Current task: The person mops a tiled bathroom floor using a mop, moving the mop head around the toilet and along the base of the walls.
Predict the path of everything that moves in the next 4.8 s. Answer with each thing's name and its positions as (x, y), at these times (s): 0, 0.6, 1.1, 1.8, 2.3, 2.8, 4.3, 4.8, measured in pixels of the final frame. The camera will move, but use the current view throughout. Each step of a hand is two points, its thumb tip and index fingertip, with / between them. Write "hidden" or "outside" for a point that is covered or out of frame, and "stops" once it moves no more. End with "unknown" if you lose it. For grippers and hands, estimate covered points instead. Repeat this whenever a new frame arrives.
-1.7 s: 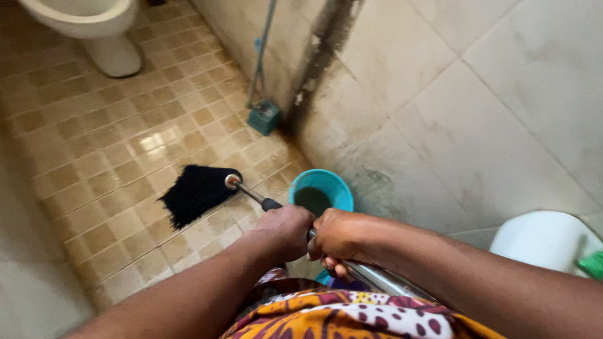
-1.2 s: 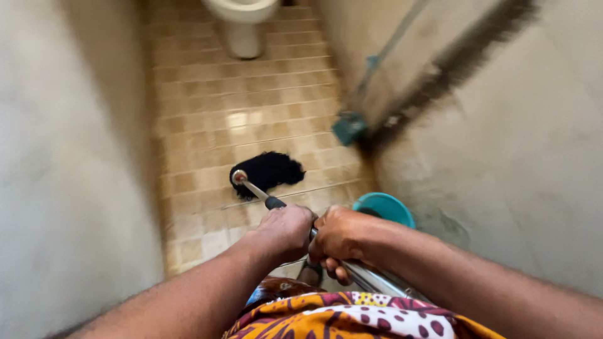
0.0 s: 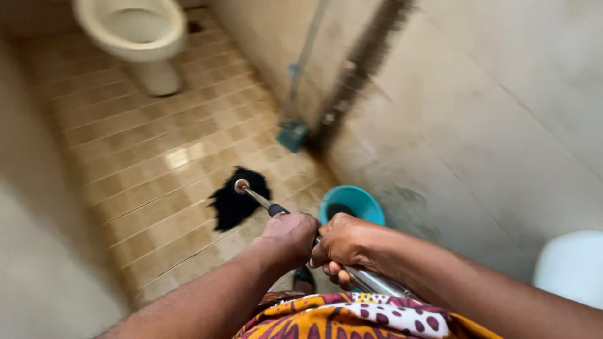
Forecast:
black string mop with metal handle: (277, 211) (117, 259) (261, 212) (159, 227) (160, 194) (254, 139) (220, 83) (89, 106)
left hand: (310, 254)/(310, 244) (182, 272)/(184, 263) (296, 246)/(296, 240) (213, 245)/(217, 233) (214, 209)/(212, 203) (290, 169)/(288, 164) (255, 114)/(253, 115) (141, 125)/(147, 126)
right hand: (310, 262)/(316, 260) (169, 291)/(174, 292) (295, 259)/(301, 259) (211, 253)/(214, 251) (217, 213)/(218, 210) (290, 172)/(296, 170) (251, 113)/(257, 113) (138, 118)/(145, 116)

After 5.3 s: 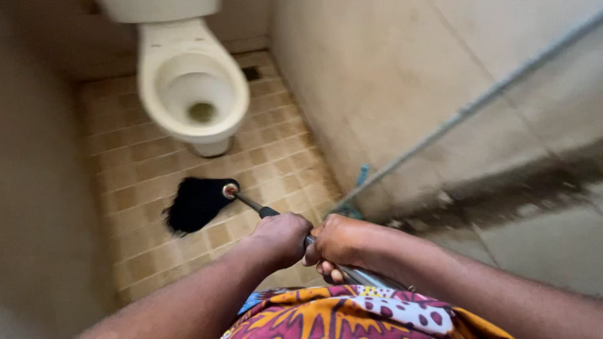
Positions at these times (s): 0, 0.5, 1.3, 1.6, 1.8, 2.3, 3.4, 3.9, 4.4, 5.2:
black string mop with metal handle: (268, 213) (272, 215) (192, 216) (283, 197) (276, 194) (122, 233) (159, 167) (128, 174) (151, 98) (116, 56)
left hand: (304, 249)/(301, 246) (305, 253)/(308, 244) (244, 242)/(240, 238) (312, 237)/(314, 232) (303, 232)/(307, 228) (174, 256)/(188, 238) (205, 182)/(210, 172) (178, 173)/(182, 174) (199, 109)/(203, 110) (166, 57)/(170, 60)
right hand: (304, 263)/(311, 263) (305, 263)/(312, 261) (234, 255)/(240, 252) (308, 247)/(314, 245) (302, 242)/(309, 241) (170, 265)/(176, 263) (206, 184)/(209, 180) (191, 181)/(194, 176) (200, 112)/(204, 109) (161, 54)/(164, 47)

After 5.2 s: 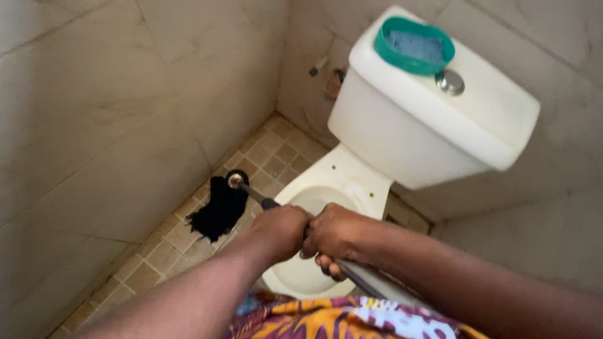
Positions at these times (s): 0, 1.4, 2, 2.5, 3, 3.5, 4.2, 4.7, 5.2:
black string mop with metal handle: (269, 204) (307, 156) (236, 199) (148, 310) (263, 179) (351, 129) (205, 237) (226, 221) (302, 155)
left hand: (308, 239)/(310, 236) (340, 184)/(343, 182) (277, 219)/(279, 212) (205, 303)/(210, 300) (304, 199)/(303, 200) (382, 160)/(381, 164) (256, 249)/(260, 238) (275, 243)/(276, 241) (340, 180)/(340, 180)
right hand: (302, 253)/(311, 251) (347, 193)/(352, 190) (282, 230)/(285, 222) (212, 315)/(216, 307) (311, 212)/(313, 207) (392, 166)/(398, 166) (259, 256)/(262, 250) (284, 252)/(288, 251) (341, 189)/(350, 192)

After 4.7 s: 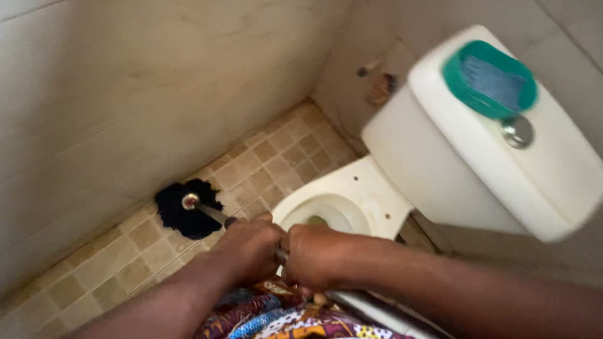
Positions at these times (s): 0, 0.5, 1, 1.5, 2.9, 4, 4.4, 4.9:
black string mop with metal handle: (232, 223) (332, 172) (371, 176) (284, 228) (262, 265) outside outside outside
left hand: (277, 260)/(279, 257) (365, 210)/(365, 209) (398, 211)/(399, 209) (308, 269)/(313, 265) (274, 319)/(276, 306) outside outside outside
right hand: (287, 279)/(291, 278) (366, 223)/(375, 229) (394, 231)/(407, 239) (299, 304)/(307, 309) outside outside outside outside

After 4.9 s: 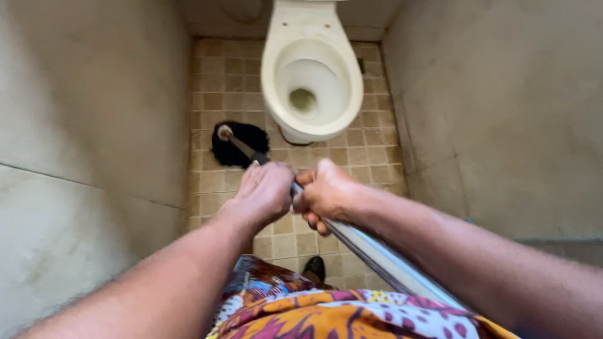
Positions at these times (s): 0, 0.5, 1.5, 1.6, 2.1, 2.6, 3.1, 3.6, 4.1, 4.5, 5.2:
black string mop with metal handle: (260, 160) (219, 163) (383, 290) (359, 286) (252, 288) (393, 278) (340, 266) (253, 271) (414, 292) (373, 292) (300, 289)
left hand: (287, 195)/(285, 191) (255, 194)/(256, 181) (394, 338)/(398, 325) (375, 329)/(378, 316) (280, 314)/(286, 308) (407, 323)/(411, 314) (357, 305)/(360, 296) (284, 296)/(289, 289) (424, 338)/(424, 331) (387, 330)/(391, 323) (317, 317)/(321, 308)
right hand: (293, 210)/(292, 207) (251, 201)/(256, 202) outside outside outside outside (357, 328)/(362, 329) (290, 335)/(292, 330) outside outside outside

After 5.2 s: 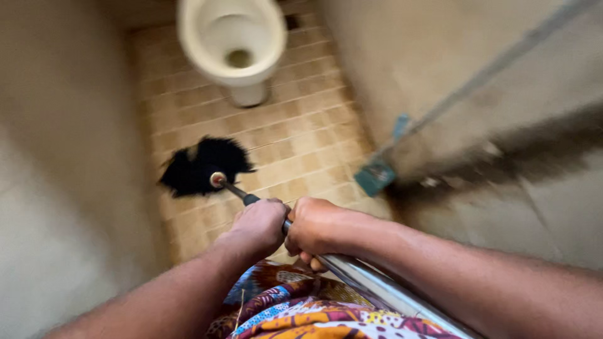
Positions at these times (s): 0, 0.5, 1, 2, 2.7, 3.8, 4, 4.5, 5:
black string mop with metal handle: (251, 201) (346, 202) (237, 224) (407, 262) (261, 249) (385, 256) (320, 255) (242, 279) (420, 258)
left hand: (279, 228)/(283, 221) (364, 242)/(367, 234) (272, 249)/(273, 245) (424, 312)/(425, 302) (291, 276)/(298, 269) (403, 302)/(404, 292) (346, 291)/(348, 278) (280, 304)/(281, 294) (437, 304)/(438, 297)
right hand: (290, 250)/(293, 248) (372, 266)/(374, 265) (271, 280)/(276, 274) (431, 337)/(439, 334) (295, 306)/(297, 299) (398, 329)/(406, 321) (338, 326)/(347, 315) (287, 338)/(287, 332) (436, 324)/(449, 338)

